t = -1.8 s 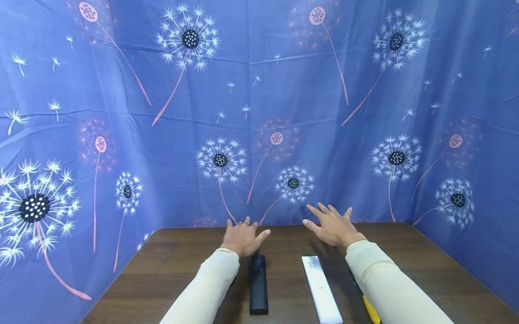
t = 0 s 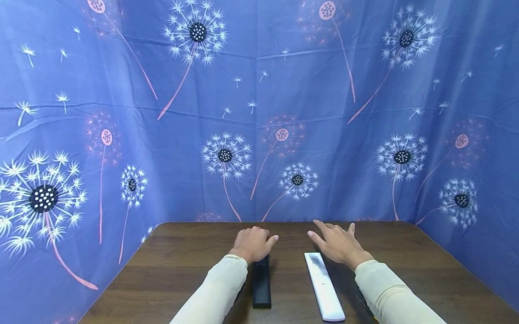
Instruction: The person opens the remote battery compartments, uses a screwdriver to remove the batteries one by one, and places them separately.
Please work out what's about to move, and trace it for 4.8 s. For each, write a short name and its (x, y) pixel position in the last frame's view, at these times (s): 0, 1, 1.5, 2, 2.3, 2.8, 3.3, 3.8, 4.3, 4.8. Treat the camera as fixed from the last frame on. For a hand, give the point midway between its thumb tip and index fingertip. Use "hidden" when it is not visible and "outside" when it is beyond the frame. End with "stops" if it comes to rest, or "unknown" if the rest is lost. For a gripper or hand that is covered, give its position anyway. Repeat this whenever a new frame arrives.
left hand: (278, 240) (288, 245) (291, 245) (298, 245) (301, 248) (305, 245) (308, 246) (310, 253) stops
right hand: (318, 229) (323, 232) (323, 236) (323, 239) (327, 245) (329, 249) (332, 253) (332, 256) stops

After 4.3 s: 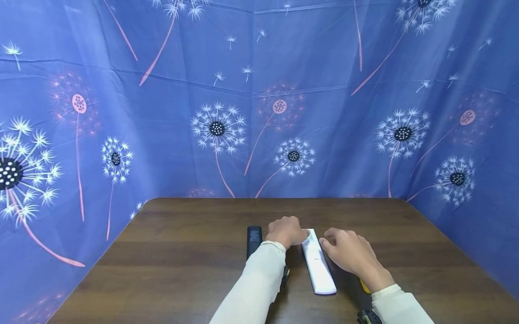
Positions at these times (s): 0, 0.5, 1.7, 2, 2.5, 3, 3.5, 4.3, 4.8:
white remote control: (318, 261) (318, 261) (318, 261) (318, 261) (318, 261) (318, 261) (312, 257) (315, 250) (315, 242)
left hand: (307, 234) (308, 233) (320, 248) (319, 248) (320, 250) (316, 243) (315, 237) (315, 232) (313, 220)

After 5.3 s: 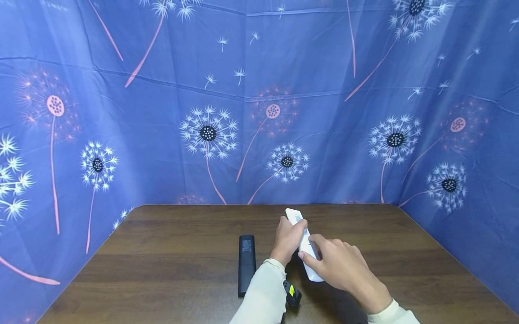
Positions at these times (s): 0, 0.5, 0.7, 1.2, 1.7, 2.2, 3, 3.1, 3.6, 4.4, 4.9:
left hand: (305, 224) (309, 222) (316, 221) (310, 217) (309, 217) stops

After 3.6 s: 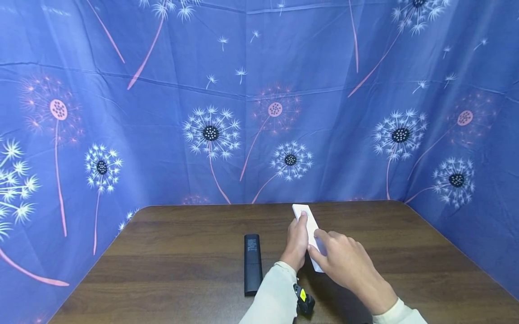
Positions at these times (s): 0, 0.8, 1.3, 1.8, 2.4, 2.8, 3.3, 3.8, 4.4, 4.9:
right hand: (319, 243) (319, 249) (319, 248) (321, 251) (320, 252) (320, 252) (320, 250) (319, 246) (321, 251) (325, 253)

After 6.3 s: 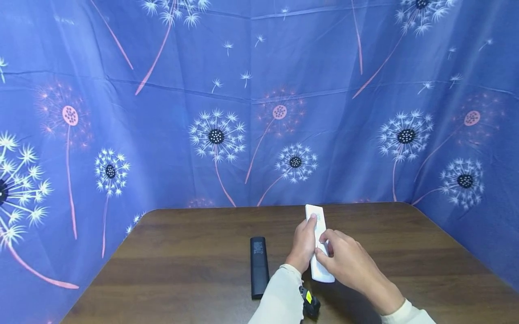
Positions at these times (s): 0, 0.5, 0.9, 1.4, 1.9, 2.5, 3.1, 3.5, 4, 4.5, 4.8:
white remote control: (319, 243) (311, 240) (309, 239) stops
white battery cover: hidden hidden hidden hidden (314, 250) (321, 245) (333, 265) (340, 280) (343, 289) (346, 294) (347, 295)
left hand: (323, 219) (314, 217) (311, 216) stops
right hand: (325, 249) (318, 244) (316, 243) (317, 243) (317, 241) (326, 245) (335, 258) (339, 272) (342, 279) (341, 287) (342, 287)

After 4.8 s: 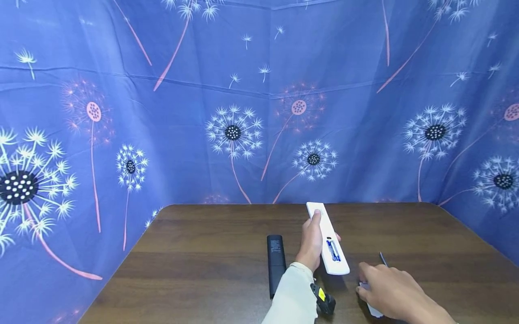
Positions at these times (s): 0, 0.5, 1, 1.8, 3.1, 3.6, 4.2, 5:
yellow-handled screwdriver: (392, 276) (392, 276) (392, 276) (392, 276) (397, 284) (395, 281) (392, 271) (391, 264)
right hand: (365, 291) (369, 297) (373, 294) (393, 286) (402, 290) (399, 285) (393, 276) (390, 267)

